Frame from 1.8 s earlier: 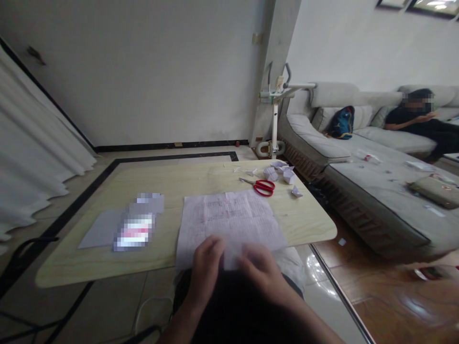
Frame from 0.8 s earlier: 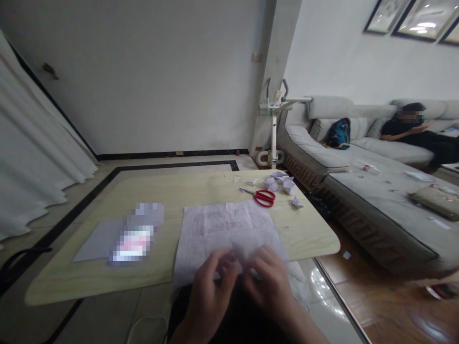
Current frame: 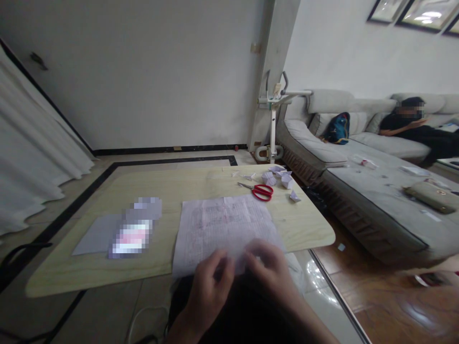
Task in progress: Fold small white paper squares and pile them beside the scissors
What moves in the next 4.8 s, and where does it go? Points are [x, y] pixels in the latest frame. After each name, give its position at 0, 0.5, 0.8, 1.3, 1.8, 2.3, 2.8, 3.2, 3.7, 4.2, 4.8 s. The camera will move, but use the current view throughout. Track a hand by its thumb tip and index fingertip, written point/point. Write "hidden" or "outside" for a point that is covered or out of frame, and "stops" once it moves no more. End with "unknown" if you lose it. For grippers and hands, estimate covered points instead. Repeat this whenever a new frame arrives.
left hand: [231, 260]/[234, 263] [232, 260]/[239, 259] [233, 261]/[241, 260] [232, 261]/[240, 261] [230, 263]/[241, 263] [230, 264]/[241, 263] [231, 265]/[242, 263] [227, 258]/[239, 269] [240, 263]/[245, 265] [241, 262]/[248, 263] [241, 261]/[248, 259]
right hand: [245, 254]/[245, 262] [245, 256]/[244, 262] [246, 256]/[245, 264] [246, 259]/[244, 266] [246, 260]/[244, 270] [247, 261]/[245, 269] [247, 260]/[245, 269] [250, 265]/[248, 273] [249, 260]/[248, 269] stops

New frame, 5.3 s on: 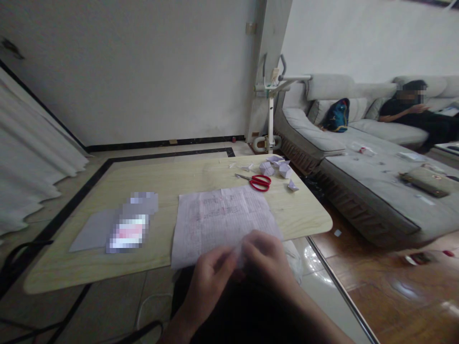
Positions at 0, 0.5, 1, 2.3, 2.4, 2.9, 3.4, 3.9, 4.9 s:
small white paper square: [239, 254] [236, 254] [237, 256] [239, 256] [240, 256] [236, 256] [238, 257] [237, 268] [236, 255]
left hand: [237, 251]/[244, 259] [237, 249]/[241, 255] [232, 248]/[239, 260] [235, 251]/[240, 264] [236, 251]/[242, 264] [232, 248]/[236, 261] [234, 250]/[237, 268] [234, 256]/[230, 281] [232, 258]/[233, 280]

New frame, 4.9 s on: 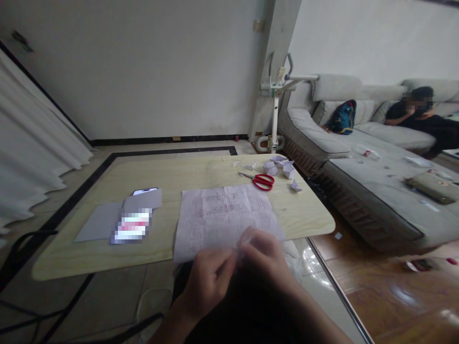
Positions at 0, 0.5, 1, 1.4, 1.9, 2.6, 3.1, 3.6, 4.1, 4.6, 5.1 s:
left hand: [234, 255]/[235, 276] [235, 256]/[238, 265] [232, 250]/[232, 267] [231, 247]/[231, 264] [233, 248]/[234, 263] [227, 246]/[232, 253] [232, 245]/[234, 254] [232, 247]/[233, 253] [230, 247]/[231, 260] [227, 247]/[228, 263] [229, 248]/[231, 257]
right hand: [240, 245]/[245, 255] [242, 245]/[243, 255] [240, 243]/[243, 253] [241, 248]/[240, 243] [242, 249]/[240, 249] [237, 246]/[237, 250] [241, 242]/[241, 249] [241, 241]/[244, 252] [242, 244]/[242, 255] [236, 250]/[238, 260] [239, 249]/[241, 262]

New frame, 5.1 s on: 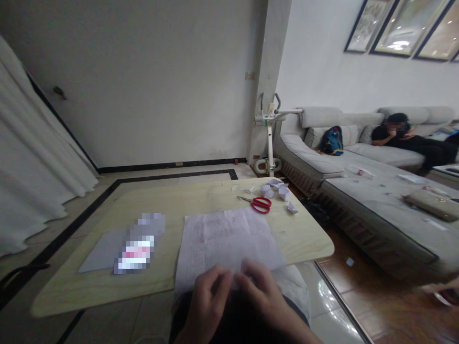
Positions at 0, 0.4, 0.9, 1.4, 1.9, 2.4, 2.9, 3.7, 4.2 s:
small white paper square: [235, 281] [234, 274] [235, 275] [236, 269] [236, 269] [233, 273] [232, 274] [232, 279] [228, 272]
left hand: [229, 274]/[231, 284] [228, 269]/[230, 274] [231, 265]/[235, 270] [237, 269]/[240, 266] [238, 272]/[238, 268] [238, 271]/[233, 274] [237, 271]/[239, 273] [236, 278]/[236, 286] [232, 271]/[233, 283]
right hand: [238, 273]/[242, 289] [239, 274]/[239, 290] [242, 265]/[237, 263] [241, 265]/[241, 269] [240, 265]/[242, 269] [238, 265]/[245, 270] [239, 266]/[241, 273] [240, 269]/[245, 281] [239, 271]/[241, 286]

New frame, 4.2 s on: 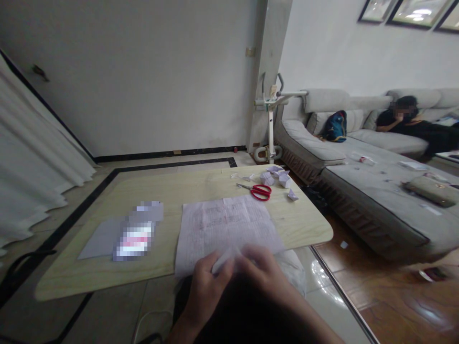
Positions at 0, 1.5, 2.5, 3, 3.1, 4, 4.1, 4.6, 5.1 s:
small white paper square: [227, 258] [225, 256] [230, 264] [234, 267] [233, 265] [229, 260] [229, 261] stops
left hand: [231, 257]/[232, 268] [228, 253]/[227, 260] [235, 261]/[237, 267] [240, 265]/[240, 273] [237, 261]/[237, 268] [232, 256]/[233, 259] [231, 260]/[230, 257] [236, 259]/[237, 275] [236, 262]/[236, 279]
right hand: [238, 257]/[240, 270] [242, 257]/[248, 275] [240, 258]/[254, 270] [240, 253]/[252, 271] [239, 253]/[252, 270] [237, 257]/[251, 272] [239, 257]/[253, 273] [238, 260]/[250, 281] [237, 260]/[253, 277]

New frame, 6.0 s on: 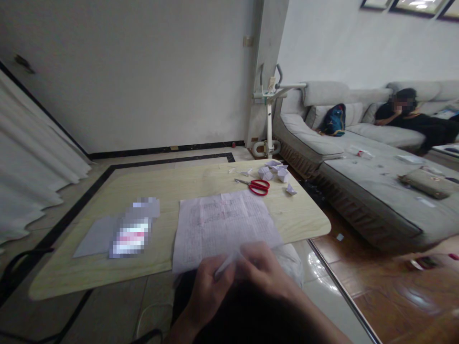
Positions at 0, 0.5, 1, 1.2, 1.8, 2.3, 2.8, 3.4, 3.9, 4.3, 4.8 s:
small white paper square: [229, 263] [232, 265] [233, 269] [234, 269] [235, 268] [227, 255] [231, 259] [230, 268] [230, 277] [237, 290] [237, 299]
left hand: [233, 263]/[232, 267] [237, 267]/[232, 280] [238, 268]/[232, 291] [239, 266]/[232, 289] [243, 265]/[236, 291] [227, 252]/[227, 263] [227, 258]/[228, 252] [225, 254]/[222, 268] [226, 259]/[223, 274] [227, 277]/[226, 289] [234, 278]/[221, 299]
right hand: [235, 259]/[252, 275] [238, 261]/[259, 273] [238, 263]/[258, 275] [237, 266]/[257, 276] [240, 262]/[256, 273] [239, 256]/[248, 269] [242, 262]/[259, 274] [235, 273]/[253, 281] [237, 271]/[254, 281] [241, 281]/[257, 287] [241, 288]/[259, 290]

